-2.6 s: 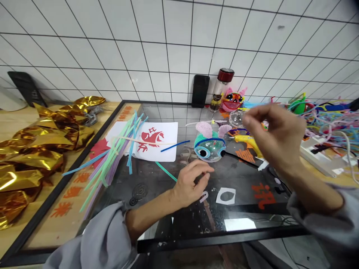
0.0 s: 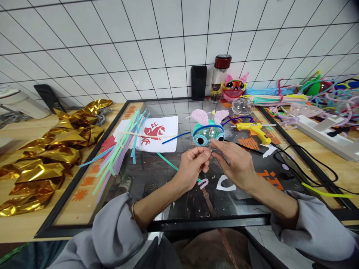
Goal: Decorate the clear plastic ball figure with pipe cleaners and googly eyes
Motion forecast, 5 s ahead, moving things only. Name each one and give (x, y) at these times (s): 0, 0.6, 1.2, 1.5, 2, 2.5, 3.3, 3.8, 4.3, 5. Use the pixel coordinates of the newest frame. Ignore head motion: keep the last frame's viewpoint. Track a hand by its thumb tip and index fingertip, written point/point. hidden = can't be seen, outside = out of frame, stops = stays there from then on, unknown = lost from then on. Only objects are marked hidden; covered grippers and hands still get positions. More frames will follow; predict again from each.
small clear bead: (211, 152) (209, 154) (211, 154) (210, 154) hidden hidden (214, 155) (212, 158) (209, 159) (200, 163)
left hand: (216, 151)/(212, 155) (210, 157)/(209, 163) (215, 156)/(210, 163) (214, 155)/(209, 161) (210, 158)/(206, 164) (209, 165)/(209, 171) (215, 158)/(213, 158) (213, 159)/(210, 165) (209, 159)/(206, 165) (196, 149)/(209, 153)
right hand: (215, 153)/(209, 140) (213, 156)/(213, 162) (213, 156)/(210, 158) (213, 155)/(210, 157) (214, 159)/(209, 160) (213, 162)/(212, 167) (215, 152)/(218, 165) (212, 156)/(219, 167) (212, 161)/(212, 167) (213, 167)/(219, 174)

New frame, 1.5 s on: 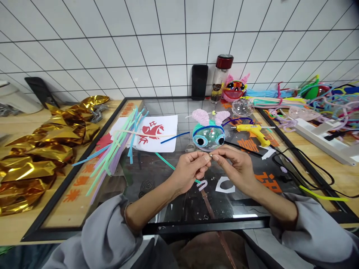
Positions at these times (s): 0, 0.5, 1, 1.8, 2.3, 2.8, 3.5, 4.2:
small clear bead: (210, 155) hidden hidden (214, 156) (212, 159) (209, 161) (199, 164) (203, 165)
left hand: (214, 157)/(209, 163) (210, 159)/(206, 165) (209, 166)/(209, 172) (215, 160)/(213, 159) (213, 161)/(210, 166) (208, 161)/(206, 166) (195, 149)/(209, 154) (196, 149)/(216, 155)
right hand: (214, 157)/(210, 158) (214, 160)/(209, 161) (213, 164)/(211, 168) (216, 153)/(218, 167) (212, 157)/(219, 169) (212, 163)/(212, 169) (213, 168)/(219, 176) (219, 157)/(212, 156)

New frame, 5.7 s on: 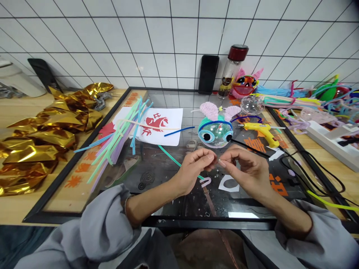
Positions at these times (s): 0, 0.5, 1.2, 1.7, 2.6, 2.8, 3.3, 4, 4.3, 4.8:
yellow hot glue gun: (263, 131) (263, 131) (263, 131) (262, 129) (279, 112) (267, 124) (257, 133) stops
small clear bead: (219, 160) (218, 160) (214, 160) (213, 160) (209, 153) (209, 151) (209, 147) stops
left hand: (217, 155)/(217, 160) (221, 161)/(217, 163) (218, 159)/(214, 163) (216, 158)/(211, 162) (214, 152)/(208, 156) (213, 150)/(207, 155) stops
right hand: (220, 162)/(220, 165) (219, 161)/(220, 160) (225, 156)/(223, 154) (261, 131)/(270, 134) (267, 126)/(278, 119) (256, 136)/(268, 127) (250, 142)/(263, 136) (251, 143)/(265, 134) (250, 143)/(265, 137) (251, 143)/(266, 138)

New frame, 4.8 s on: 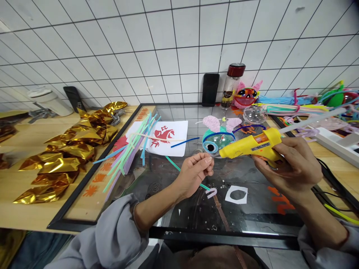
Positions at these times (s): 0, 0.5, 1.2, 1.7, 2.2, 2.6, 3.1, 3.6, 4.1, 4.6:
yellow hot glue gun: (256, 145) (255, 145) (256, 145) (262, 138) (253, 150) (260, 155) stops
right hand: (254, 153)/(266, 148) (254, 153)/(267, 150) (254, 154)/(266, 150) (258, 150)/(267, 143) (255, 155)/(258, 153) (256, 147)/(258, 141) (215, 159)/(211, 161) (218, 161)/(217, 163) (217, 163)/(214, 165) (217, 164)/(213, 164)

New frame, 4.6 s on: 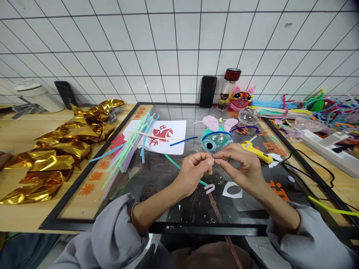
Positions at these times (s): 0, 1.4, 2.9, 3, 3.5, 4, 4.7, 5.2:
yellow hot glue gun: (256, 151) (256, 151) (256, 151) (256, 151) (246, 149) (253, 144) (268, 131) (255, 141)
black pipe cleaner: hidden hidden hidden hidden hidden (243, 128) (254, 107) (227, 125)
right hand: (216, 160)/(213, 160) (217, 159)/(217, 161) (218, 161)/(212, 162) (217, 162)/(211, 161) (248, 147)/(256, 147) (252, 149)/(259, 149) (259, 141)/(263, 139) (252, 147)/(261, 152)

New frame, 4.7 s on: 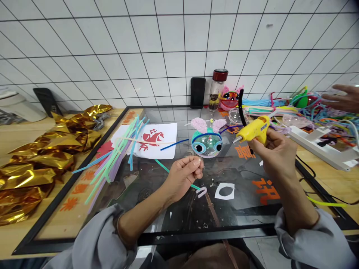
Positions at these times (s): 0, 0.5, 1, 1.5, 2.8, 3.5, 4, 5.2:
yellow hot glue gun: (255, 130) (243, 141) (242, 143) (242, 143) (242, 143) (251, 135) (253, 148) (260, 155)
small clear bead: (202, 161) (204, 161) (205, 161) (204, 160) (204, 161) (204, 160) (200, 158) (195, 149)
black pipe cleaner: (241, 107) (215, 126) (213, 129) (214, 129) (215, 133) (228, 115) (233, 138) hidden
left hand: (203, 161)/(200, 166) (204, 163)/(202, 168) (205, 164)/(202, 169) (204, 162)/(202, 167) (205, 162)/(202, 166) (205, 161)/(202, 166) (201, 159)/(199, 163) (194, 151)/(194, 154)
right hand: (247, 141)/(251, 139) (240, 148)/(249, 152) (239, 149)/(252, 157) (241, 149)/(251, 156) (240, 148)/(253, 156) (246, 145)/(260, 152) (251, 153)/(259, 155) (203, 147)/(220, 114)

